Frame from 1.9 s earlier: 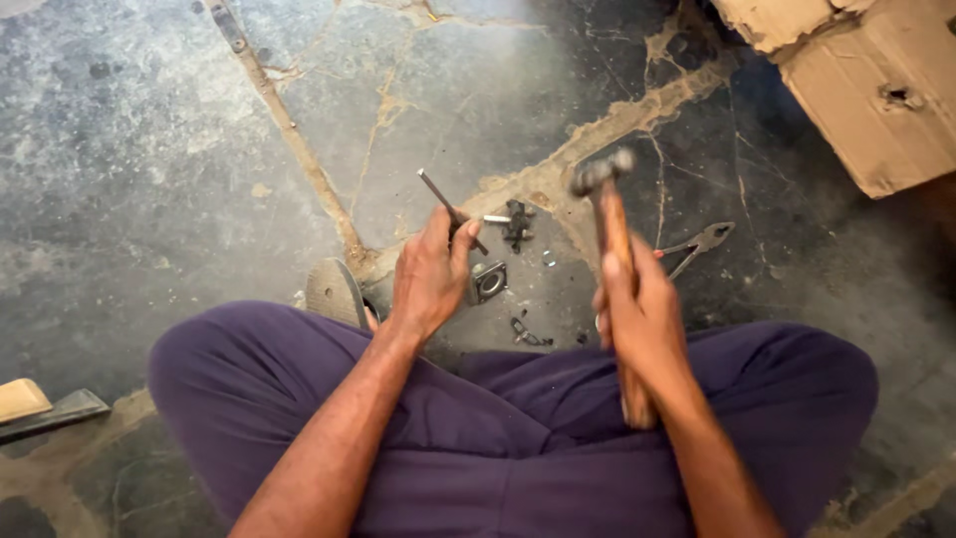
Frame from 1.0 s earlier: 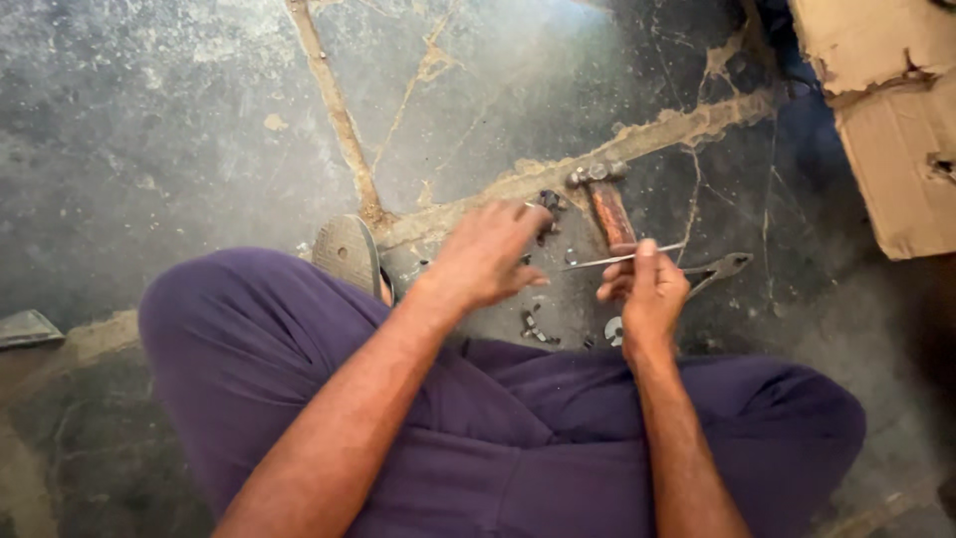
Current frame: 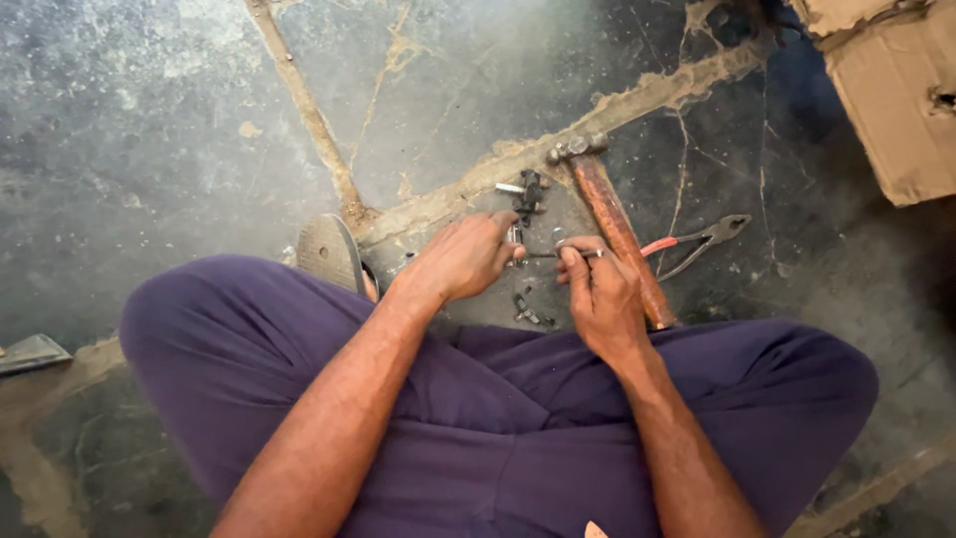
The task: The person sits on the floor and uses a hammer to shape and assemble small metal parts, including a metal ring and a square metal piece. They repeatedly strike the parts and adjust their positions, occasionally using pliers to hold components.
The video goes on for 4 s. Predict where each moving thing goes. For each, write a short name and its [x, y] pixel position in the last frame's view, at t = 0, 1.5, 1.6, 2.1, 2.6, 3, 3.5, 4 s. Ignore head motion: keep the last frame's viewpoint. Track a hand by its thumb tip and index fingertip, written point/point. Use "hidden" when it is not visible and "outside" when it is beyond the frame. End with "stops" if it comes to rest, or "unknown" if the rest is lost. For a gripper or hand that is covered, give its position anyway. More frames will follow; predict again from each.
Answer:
ball-peen hammer with wooden handle: [611, 224] [611, 224] [611, 224] [608, 222] [670, 211] [614, 328] [613, 331] [852, 351]
thin metal rod: [562, 254] [561, 254] [558, 251] [544, 239] [544, 242] [546, 244] stops
left hand: [519, 248]/[514, 221] [539, 267]/[568, 244] [541, 263]/[560, 244] [543, 256]/[529, 248] [537, 260]/[535, 251] [533, 262]/[541, 251] stops
right hand: [569, 251]/[565, 249] [547, 266]/[554, 256] [546, 268]/[554, 256] [586, 250]/[624, 207] [641, 232]/[678, 193] [601, 361]/[630, 290] [602, 363]/[631, 295] [679, 384]/[733, 334]

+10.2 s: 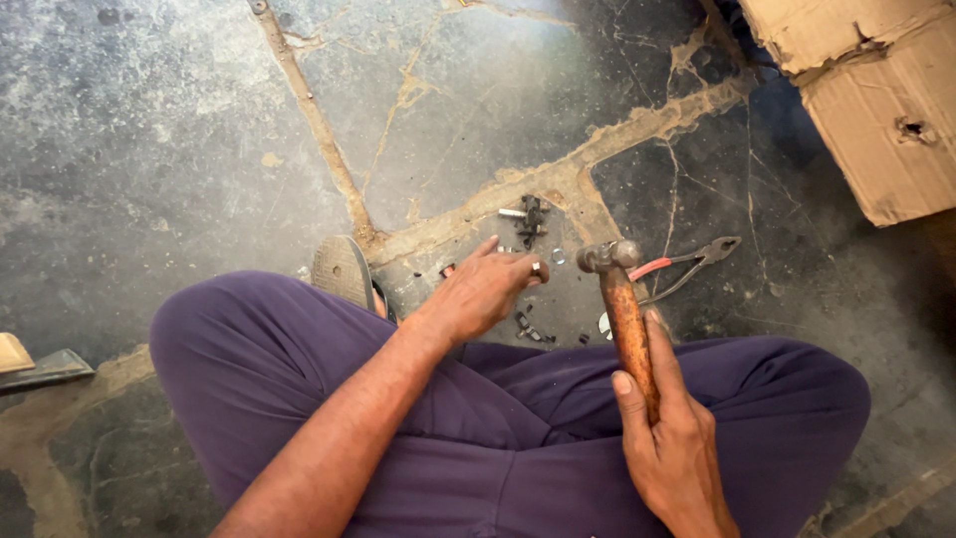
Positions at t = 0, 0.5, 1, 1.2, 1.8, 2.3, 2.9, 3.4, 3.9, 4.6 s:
ball-peen hammer with wooden handle: [633, 351] [614, 341] [686, 363] [665, 365] [632, 355] [624, 355] [600, 341] [922, 402] [675, 286] [626, 244]
thin metal rod: [533, 267] [549, 266] [551, 267] [548, 268] [525, 253] [527, 256] [534, 263] [539, 268] [510, 251] [469, 213]
left hand: [523, 283]/[540, 278] [522, 282]/[540, 275] [517, 290]/[540, 277] [522, 288]/[543, 279] [526, 268]/[528, 269] [512, 275]/[532, 271] [511, 285]/[537, 281] [509, 284]/[532, 279] [511, 267]/[526, 265] [475, 206]/[479, 202]
right hand: [622, 376]/[658, 314] [607, 370]/[632, 304] [664, 382]/[723, 314] [632, 381]/[685, 316] [623, 380]/[655, 320] [613, 381]/[645, 322] [595, 369]/[621, 301] [756, 431]/[864, 383] [659, 309]/[701, 254] [622, 231]/[623, 223]

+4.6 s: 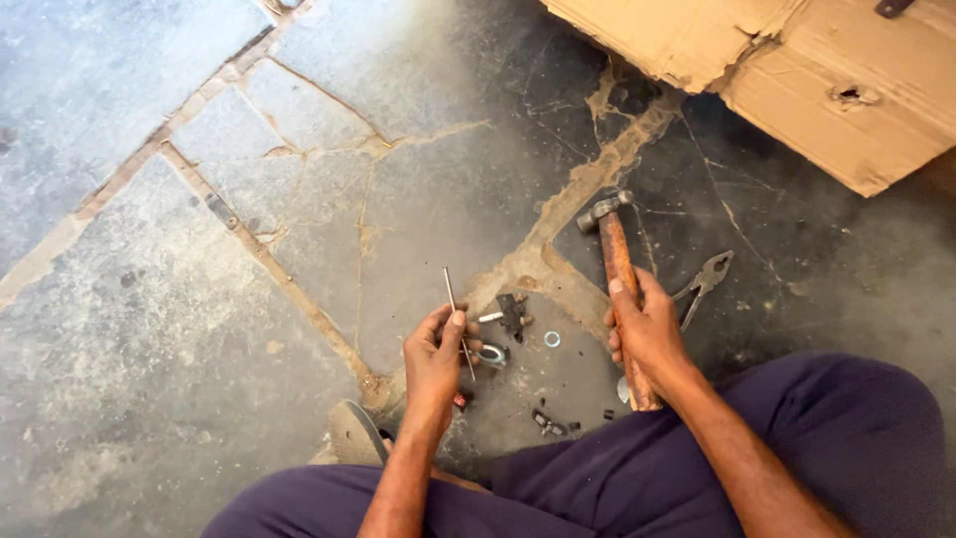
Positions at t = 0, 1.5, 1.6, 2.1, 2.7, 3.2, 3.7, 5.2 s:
ball-peen hammer with wooden handle: [623, 291] [605, 299] [606, 298] [606, 300] [605, 304] [610, 305] [601, 319] [555, 304]
thin metal rod: [459, 323] [453, 277] [451, 273] [444, 291] [434, 297] [429, 299] [462, 292] [476, 273]
left hand: [460, 315]/[466, 306] [418, 314]/[434, 264] [423, 307]/[449, 258] [439, 292]/[436, 283] [420, 312]/[415, 290] [411, 305]/[409, 299] [439, 307]/[441, 297] [463, 294]/[464, 282]
right hand: [611, 283]/[613, 269] [588, 293]/[603, 269] [590, 294]/[604, 271] [590, 295]/[605, 272] [588, 297]/[604, 274] [595, 302]/[609, 277] [585, 318]/[599, 280] [550, 310]/[558, 264]

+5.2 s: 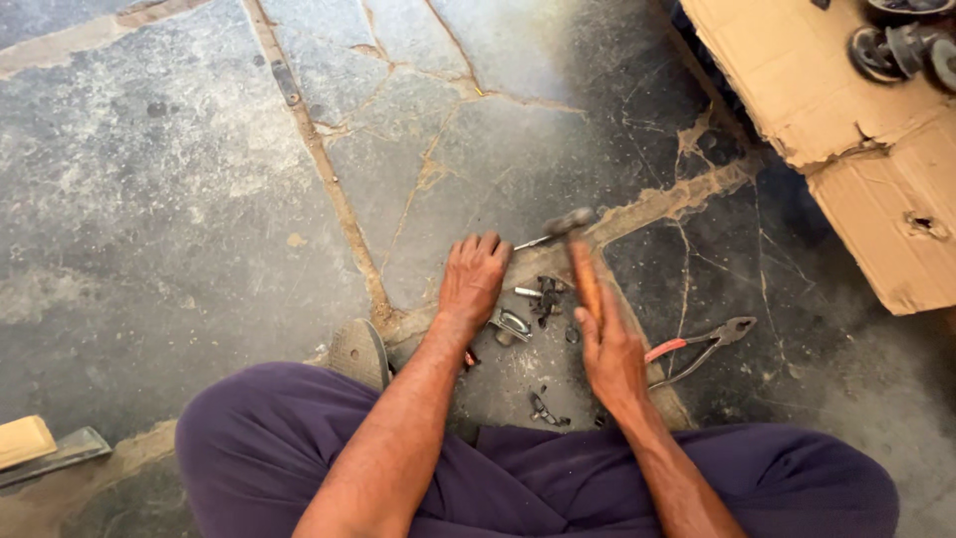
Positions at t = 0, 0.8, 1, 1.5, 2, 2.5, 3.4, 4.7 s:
ball-peen hammer with wooden handle: [592, 302] [617, 300] [591, 297] [580, 301] [616, 293] [618, 295] [701, 320] [709, 327]
thin metal rod: [523, 247] [525, 241] [522, 242] [521, 241] [524, 239] [523, 239] [562, 264] [573, 276]
left hand: [502, 260]/[507, 250] [499, 259]/[507, 247] [497, 258]/[505, 247] [498, 259]/[505, 246] [497, 259]/[506, 240] [498, 255]/[506, 240] [519, 270]/[535, 258] [538, 285]/[547, 272]
right hand: [584, 306]/[609, 267] [598, 321]/[636, 283] [578, 314]/[605, 271] [573, 317]/[597, 275] [603, 318]/[640, 280] [601, 310]/[623, 283] [684, 341]/[699, 318] [673, 340]/[688, 322]

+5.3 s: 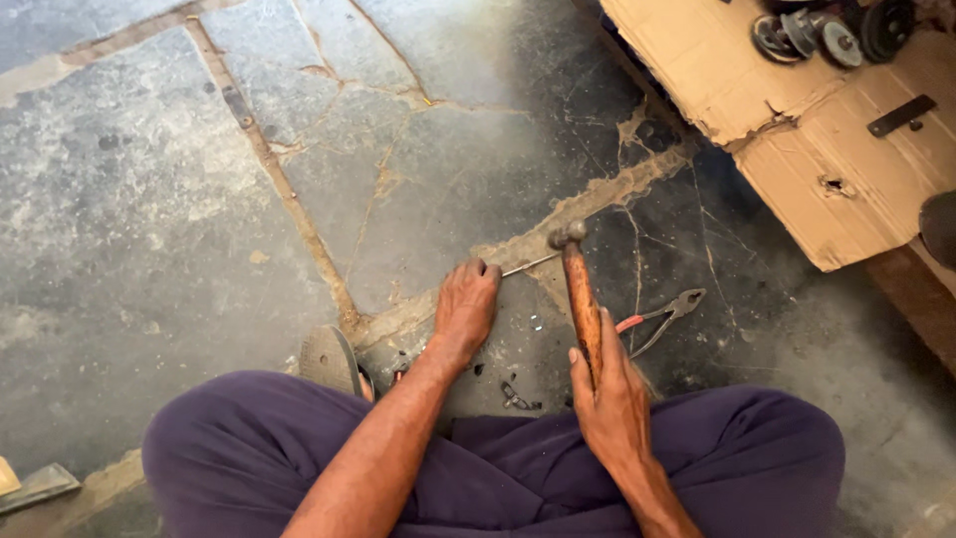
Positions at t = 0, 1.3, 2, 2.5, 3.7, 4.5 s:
ball-peen hammer with wooden handle: [587, 321] [602, 326] [618, 323] [576, 326] [628, 303] [625, 311]
right hand: [577, 353]/[606, 307] [577, 372]/[594, 339] [596, 371]/[628, 325] [571, 367]/[593, 324] [603, 364]/[635, 323] [608, 345]/[597, 343]

